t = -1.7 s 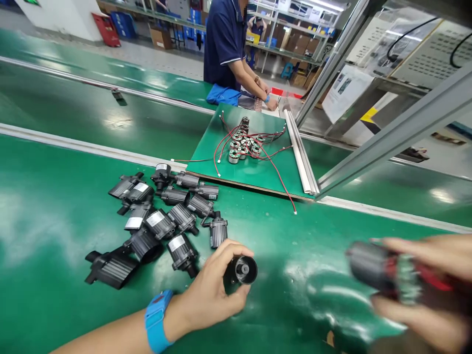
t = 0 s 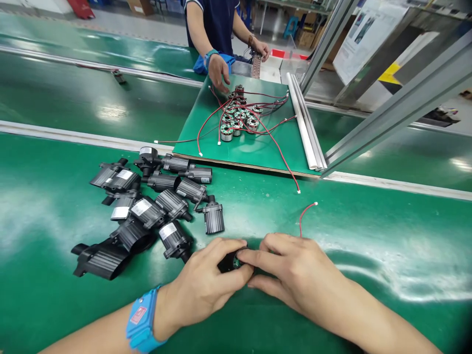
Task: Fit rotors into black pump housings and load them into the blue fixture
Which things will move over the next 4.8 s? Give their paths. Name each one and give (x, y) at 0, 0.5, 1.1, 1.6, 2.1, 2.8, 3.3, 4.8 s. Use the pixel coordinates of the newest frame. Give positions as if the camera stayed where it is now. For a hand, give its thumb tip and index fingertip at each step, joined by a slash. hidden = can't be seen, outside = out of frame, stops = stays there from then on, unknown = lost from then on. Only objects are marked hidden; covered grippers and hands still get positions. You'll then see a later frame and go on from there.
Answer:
black pump housing: (233, 263) (236, 267) (278, 241) (340, 212) (351, 214) stops
black pump housing: (214, 217) (214, 217) (214, 217) (222, 233) (231, 270) (225, 283) (245, 310) (248, 295)
rotor with green board and red wire: hidden hidden hidden hidden (231, 124) (237, 261) (254, 293) (252, 279)
left hand: (240, 273)/(249, 272) (243, 281)/(241, 271) (210, 243)/(238, 230) (214, 239)/(234, 227) (249, 288)/(251, 252) (236, 293)/(241, 229) (248, 325)/(252, 283) (248, 299)/(251, 253)
right hand: (252, 281)/(240, 259) (250, 270)/(247, 267) (291, 255)/(292, 238) (315, 203)/(319, 196) (219, 132)/(229, 122) (251, 286)/(228, 239) (274, 312)/(243, 280) (272, 302)/(259, 260)

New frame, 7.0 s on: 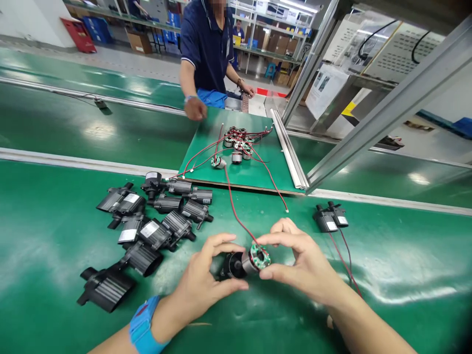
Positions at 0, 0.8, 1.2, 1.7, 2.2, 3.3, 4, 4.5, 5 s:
black pump housing: (233, 265) (237, 278) (240, 273) (231, 261) (235, 275) (307, 227) (313, 225) (317, 223) (317, 223)
black pump housing: (196, 210) (196, 210) (196, 210) (196, 210) (196, 210) (209, 220) (230, 251) (229, 252) (238, 268)
rotor with green board and red wire: (257, 259) (243, 271) (242, 270) (230, 258) (246, 272) hidden hidden hidden hidden
rotor with green board and red wire: hidden (224, 161) (224, 161) (224, 161) (224, 161) (224, 161) (224, 161) (223, 159) (246, 257)
left hand: (246, 285)/(232, 239) (248, 299)/(241, 250) (242, 284)/(242, 275) (237, 278)/(245, 279) (242, 284)/(240, 238) (206, 225)/(207, 210) (232, 262)/(233, 254) (232, 264)/(230, 257) (248, 283)/(239, 230)
right hand: (259, 275)/(254, 244) (248, 292)/(237, 258) (240, 292)/(237, 261) (238, 283)/(235, 261) (281, 263)/(269, 272) (307, 237)/(316, 233) (242, 143)/(242, 144) (213, 157)/(230, 157) (248, 278)/(242, 247)

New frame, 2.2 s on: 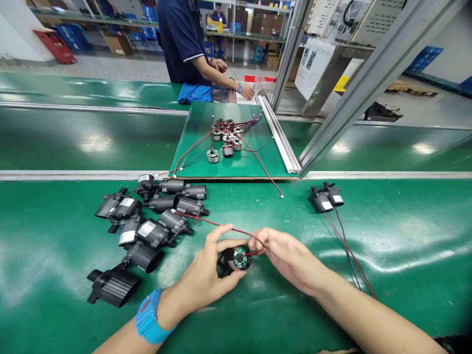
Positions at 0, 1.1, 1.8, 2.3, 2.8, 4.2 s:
black pump housing: (230, 262) (302, 209) (308, 207) (312, 205) stops
black pump housing: (190, 206) (203, 214) (224, 240) (224, 241) (232, 255) (241, 255)
rotor with green board and red wire: (212, 155) (212, 155) (212, 155) (210, 153) (236, 243) (245, 254)
left hand: (239, 269)/(231, 227) (200, 219)/(200, 204) (227, 250)/(227, 243) (227, 252)/(224, 245) (242, 267)/(231, 219) (242, 264)/(253, 262)
right hand: (268, 244)/(259, 254) (301, 219)/(311, 214) (227, 134)/(229, 135) (200, 152)/(218, 149) (237, 262)/(232, 235) (243, 265)/(238, 240)

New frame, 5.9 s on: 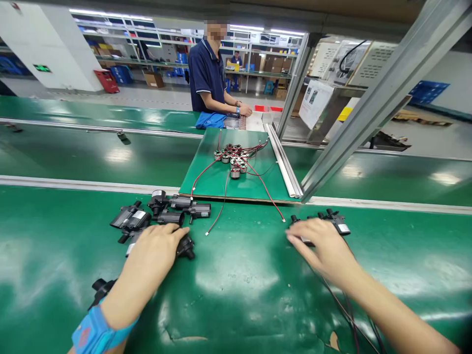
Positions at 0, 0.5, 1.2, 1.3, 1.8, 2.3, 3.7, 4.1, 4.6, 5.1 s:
black pump housing: (179, 253) (201, 260) (223, 268) (223, 263) (225, 256) (227, 266) (231, 261) (243, 270) (284, 241) (292, 235)
rotor with green board and red wire: hidden hidden (239, 167) (240, 171) (243, 185) (236, 262) (233, 260) hidden hidden hidden
left hand: (174, 237)/(187, 228) (196, 269)/(206, 252) (233, 280)/(238, 260) (233, 275)/(235, 252) (234, 267)/(230, 243) (241, 277)/(233, 243) (239, 280)/(246, 271) (250, 283)/(251, 263) (287, 246)/(290, 245) (206, 202)/(206, 209)
right hand: (292, 238)/(287, 235) (233, 174)/(229, 165) (235, 171)/(236, 170) (242, 171)/(239, 170) (235, 188)/(237, 181) (230, 286)/(232, 252) (243, 275)/(234, 263) (251, 272)/(250, 269) (311, 315)/(301, 308) (317, 258)/(302, 249)

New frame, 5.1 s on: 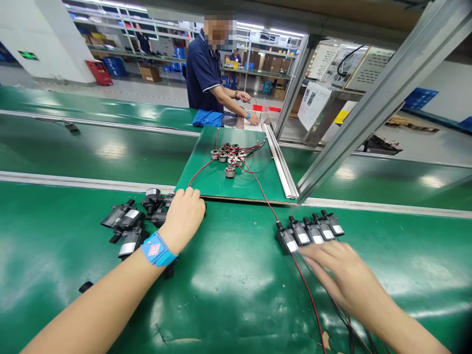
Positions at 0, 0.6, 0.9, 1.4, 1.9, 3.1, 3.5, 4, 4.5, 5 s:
black pump housing: (198, 206) (226, 263) (230, 262) (232, 279) (237, 275) (260, 253) (290, 240) stops
black pump housing: (164, 254) (164, 254) (164, 254) (164, 254) (164, 254) (164, 254) (164, 254) (164, 254) (196, 254) (217, 259)
rotor with green board and red wire: (230, 171) (231, 169) (240, 228) (238, 272) (236, 270) hidden hidden hidden hidden hidden
rotor with green board and red wire: hidden hidden (231, 166) (231, 166) (231, 166) (231, 166) (231, 166) (231, 166) (226, 166) (225, 207)
left hand: (202, 203)/(202, 209) (227, 270)/(231, 251) (232, 272)/(228, 240) (239, 287)/(234, 254) (232, 282)/(239, 273) (254, 254)/(270, 254) (289, 245)/(296, 240) (148, 240)/(145, 236) (202, 260)/(200, 262) (226, 269)/(221, 248)
right hand: (311, 260)/(297, 251) (224, 172)/(233, 171) (234, 229)/(236, 220) (237, 290)/(230, 259) (231, 295)/(232, 258) unknown

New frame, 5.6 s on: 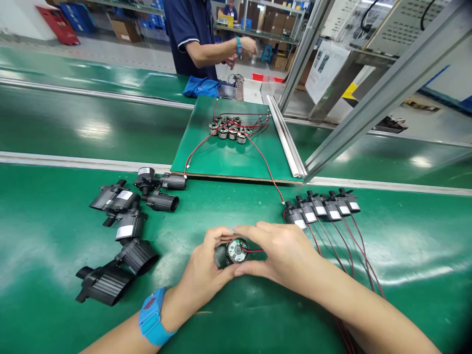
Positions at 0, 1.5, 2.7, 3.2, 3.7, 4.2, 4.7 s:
black pump housing: (225, 255) (285, 219) (310, 206) stops
black pump housing: (139, 256) (139, 256) (138, 267) (176, 256) (207, 246) (240, 255) (245, 262)
black pump housing: (106, 282) hidden hidden (139, 293) (164, 282) stops
black pump housing: (130, 226) (130, 226) hidden (157, 236) (172, 231) (187, 227) (187, 227)
black pump housing: (174, 182) (174, 182) hidden (196, 201) (231, 195) stops
rotor with green board and red wire: (241, 138) (241, 138) (241, 138) (241, 138) (242, 136) (254, 178) (258, 263)
left hand: (244, 263)/(232, 235) (282, 224)/(295, 221) (208, 183)/(207, 165) (196, 202)/(200, 194) (210, 235)/(210, 217) (245, 268)/(243, 243) (255, 276)/(255, 251)
right hand: (236, 273)/(238, 236) (353, 318)/(348, 295) unknown

